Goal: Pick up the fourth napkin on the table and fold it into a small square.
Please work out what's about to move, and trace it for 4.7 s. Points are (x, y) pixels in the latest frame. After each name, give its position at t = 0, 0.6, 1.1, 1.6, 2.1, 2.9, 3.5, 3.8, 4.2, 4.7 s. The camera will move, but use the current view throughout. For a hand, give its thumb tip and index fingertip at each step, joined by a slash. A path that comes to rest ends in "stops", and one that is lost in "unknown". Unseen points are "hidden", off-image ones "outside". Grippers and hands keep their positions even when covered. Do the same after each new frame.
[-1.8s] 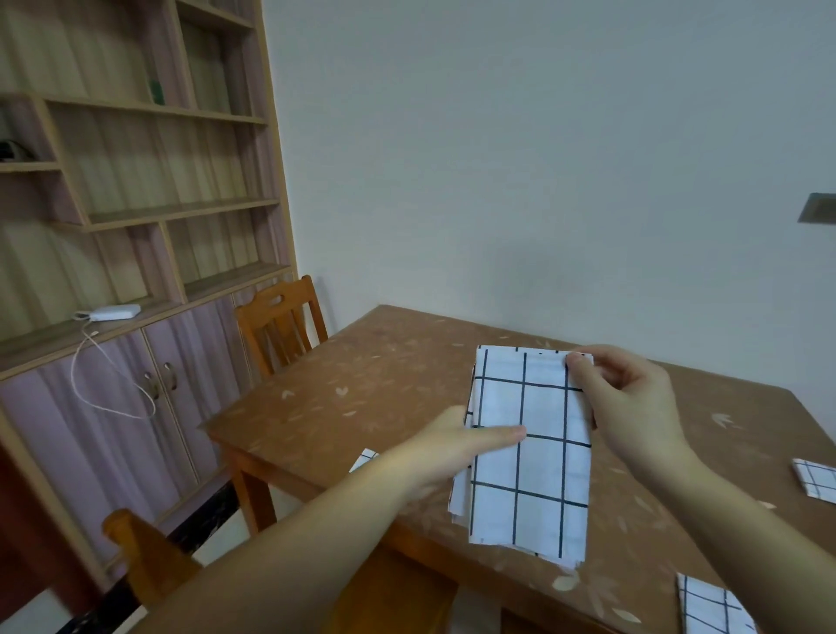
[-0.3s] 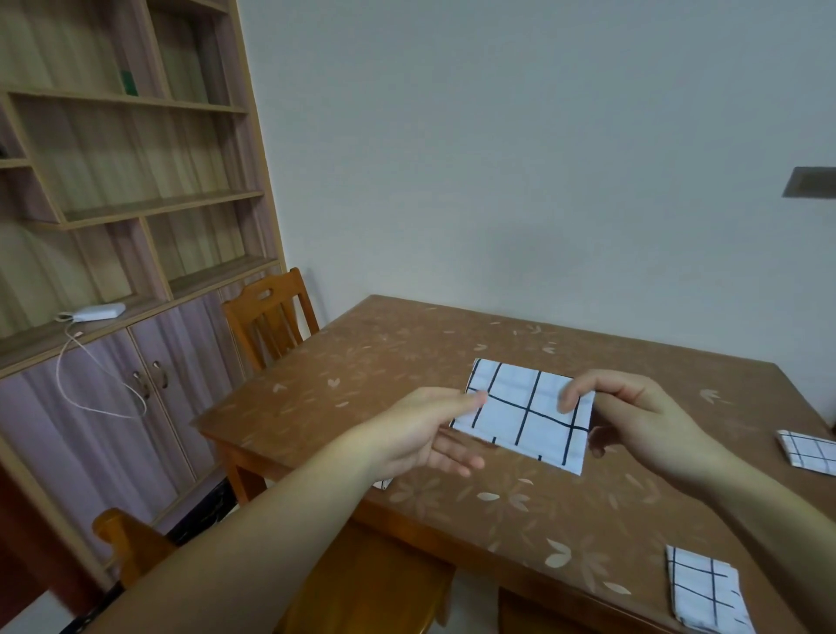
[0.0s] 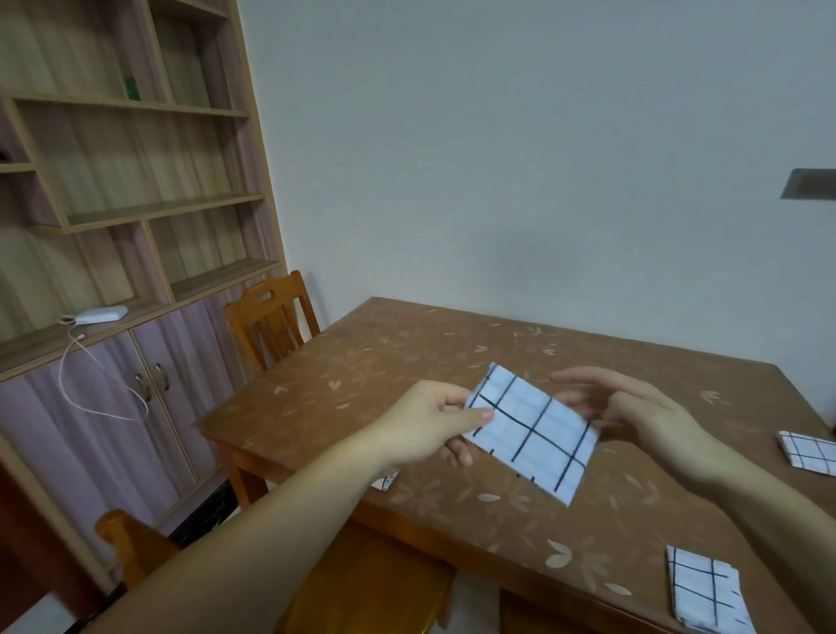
white grid-patterned napkin: (532, 431) (550, 475) (527, 425) (406, 455) outside (48, 407) (127, 336) (198, 338) (260, 324) (303, 324)
left hand: (492, 411)/(497, 418) (525, 426)/(522, 448) (493, 395)/(493, 428) (364, 437)/(374, 453) outside outside/(2, 408) (109, 323)/(115, 321) (181, 328)/(191, 331) (242, 324)/(250, 327) (288, 330)/(295, 332)
right hand: (598, 398)/(549, 383) (524, 377)/(531, 423) (545, 396)/(550, 441) (427, 475)/(409, 463) (16, 596)/(24, 598) (87, 397)/(72, 401) (139, 337)/(132, 340) (210, 334)/(207, 336) (269, 313)/(271, 315) (297, 323)/(319, 320)

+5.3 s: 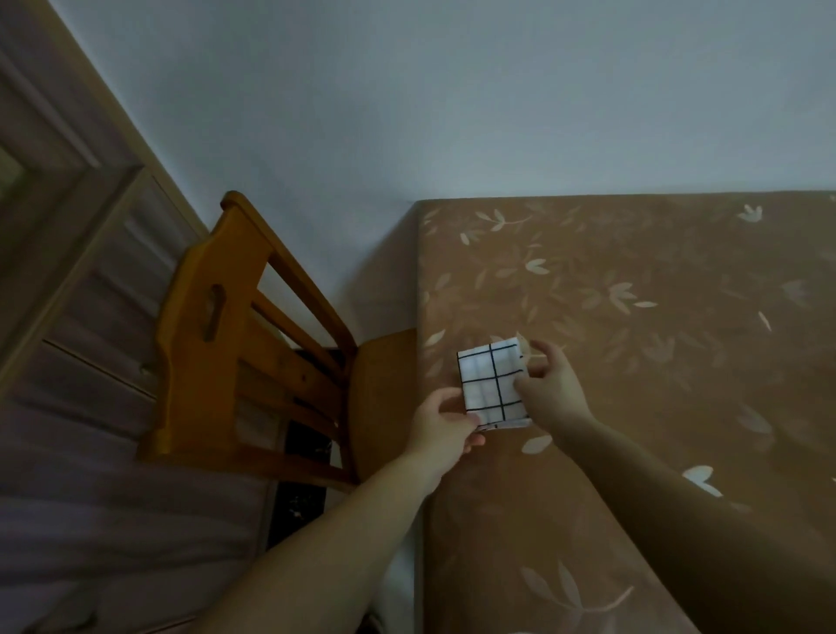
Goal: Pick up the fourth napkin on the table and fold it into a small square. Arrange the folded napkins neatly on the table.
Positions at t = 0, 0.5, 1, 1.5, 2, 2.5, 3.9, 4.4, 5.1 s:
white grid-patterned napkin: (495, 383) (474, 381) (471, 381) (461, 379) stops
left hand: (475, 415)/(467, 391) (451, 404)/(442, 380) (442, 421)/(426, 394) (441, 414)/(430, 395) (435, 409)/(428, 393) (451, 418)/(428, 380) outside outside outside
right hand: (524, 379)/(531, 340) (506, 384)/(497, 354) (479, 421)/(496, 377) (474, 412)/(480, 374) (467, 408)/(477, 371) (481, 409)/(503, 360) unknown

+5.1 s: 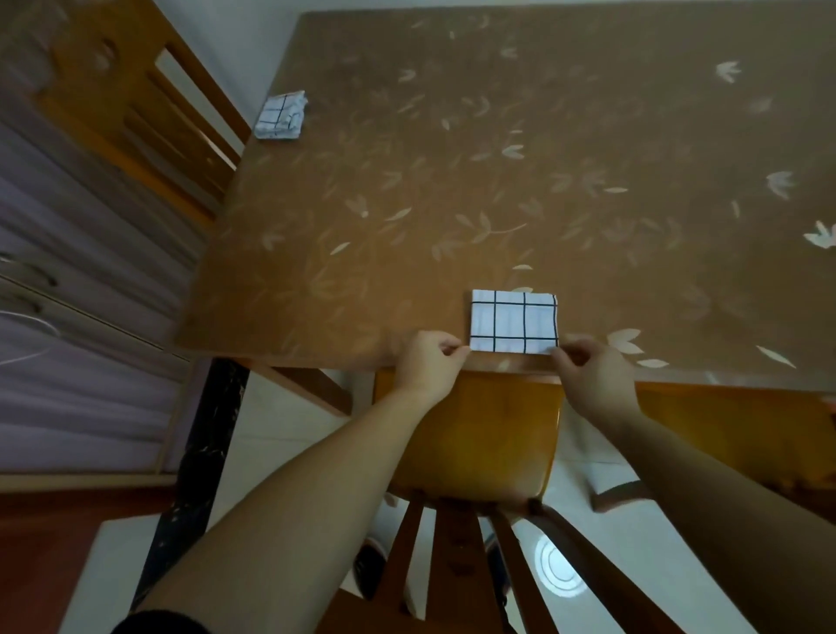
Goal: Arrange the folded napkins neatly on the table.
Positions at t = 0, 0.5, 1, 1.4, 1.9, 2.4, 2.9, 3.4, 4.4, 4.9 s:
white grid-patterned napkin: (513, 322) (486, 324) (459, 329) (458, 331) (452, 327) stops
left hand: (467, 346)/(463, 346) (440, 346)/(441, 349) (416, 359)/(414, 360) (414, 357)/(414, 359) (404, 349)/(402, 347) (432, 366)/(414, 311) outside/(625, 490) outside outside outside
right hand: (553, 347)/(553, 350) (529, 349)/(523, 348) (502, 355)/(496, 356) (501, 355)/(495, 358) (500, 352)/(506, 344) (598, 323)/(617, 289) outside unknown

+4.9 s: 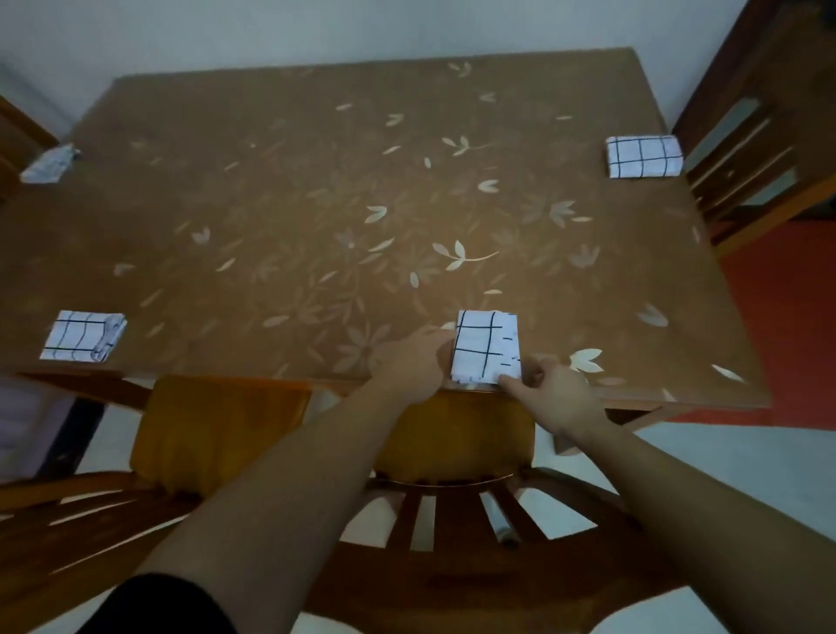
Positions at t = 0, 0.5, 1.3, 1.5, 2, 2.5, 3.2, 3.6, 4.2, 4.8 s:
white grid-patterned napkin: (486, 346) (489, 344) (467, 342) (460, 348) stops
left hand: (438, 357)/(454, 331) (457, 339)/(465, 307) (426, 356)/(417, 377) (418, 364)/(407, 386) (415, 364)/(407, 388) (403, 334)/(385, 334) (600, 358)/(567, 302) outside outside/(810, 133) (789, 98)/(736, 93)
right hand: (500, 374)/(513, 370) (521, 357)/(527, 344) (496, 357)/(494, 354) (489, 360)/(486, 357) (486, 354)/(489, 358) (501, 314)/(522, 301) outside outside outside outside

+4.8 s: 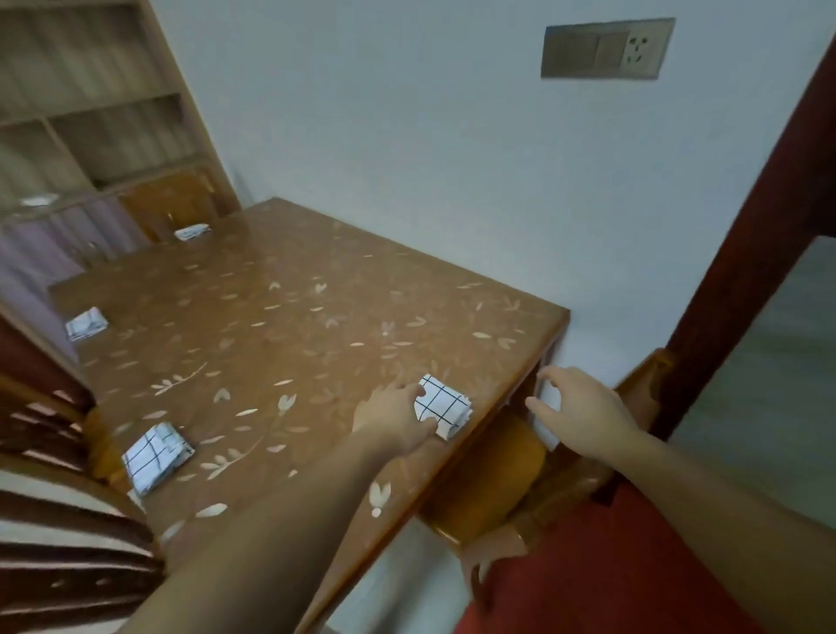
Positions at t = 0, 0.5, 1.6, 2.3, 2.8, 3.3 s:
white grid-patterned napkin: (443, 405) (443, 405) (438, 390) (458, 387) stops
left hand: (434, 419)/(424, 391) (431, 389)/(420, 375) (428, 409)/(403, 398) (441, 407)/(448, 418) (448, 414)/(458, 424) (441, 408)/(447, 418)
right hand: (527, 394)/(536, 374) (505, 363)/(506, 350) (458, 390)/(461, 391) (473, 373)/(479, 378) (481, 382)/(488, 388) (477, 380)/(486, 385)

